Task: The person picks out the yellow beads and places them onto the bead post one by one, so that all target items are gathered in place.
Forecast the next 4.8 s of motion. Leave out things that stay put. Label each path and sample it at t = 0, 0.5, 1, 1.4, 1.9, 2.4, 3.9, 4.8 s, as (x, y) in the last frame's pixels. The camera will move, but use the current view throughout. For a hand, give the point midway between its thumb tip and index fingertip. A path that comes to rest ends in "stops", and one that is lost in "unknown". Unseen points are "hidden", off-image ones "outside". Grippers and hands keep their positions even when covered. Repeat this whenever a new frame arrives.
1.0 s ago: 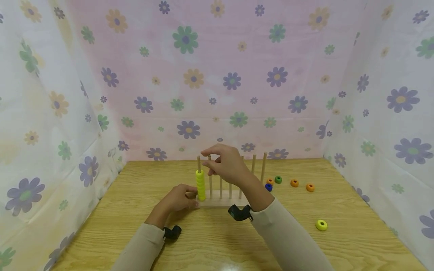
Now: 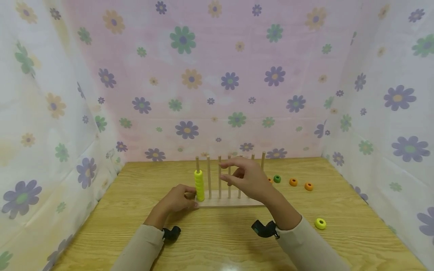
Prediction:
yellow bead: (320, 224) (320, 224) (320, 224) (320, 224) (320, 224) (320, 224) (312, 215) (301, 201)
right hand: (224, 173) (238, 179) (252, 190) (267, 193) (295, 190) (319, 202) (317, 213) (306, 201)

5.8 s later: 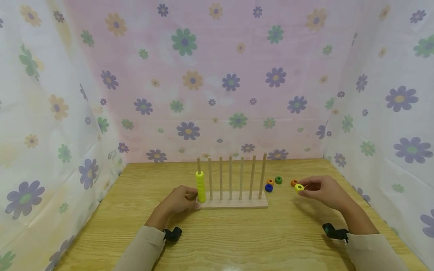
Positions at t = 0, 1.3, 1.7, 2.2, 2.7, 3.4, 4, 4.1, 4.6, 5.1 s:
yellow bead: (299, 188) (288, 166) (283, 161) (275, 155) (260, 152) (234, 150) (215, 148) (213, 148) (200, 152) (198, 155)
right hand: (303, 189) (293, 169) (287, 163) (280, 157) (264, 153) (238, 151) (218, 149) (216, 149) (203, 154) (201, 157)

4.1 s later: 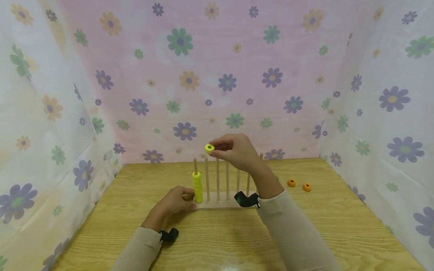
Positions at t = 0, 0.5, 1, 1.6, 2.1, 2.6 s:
yellow bead: (210, 148) (197, 153) (195, 156) stops
right hand: (213, 150) (200, 154) (198, 157) stops

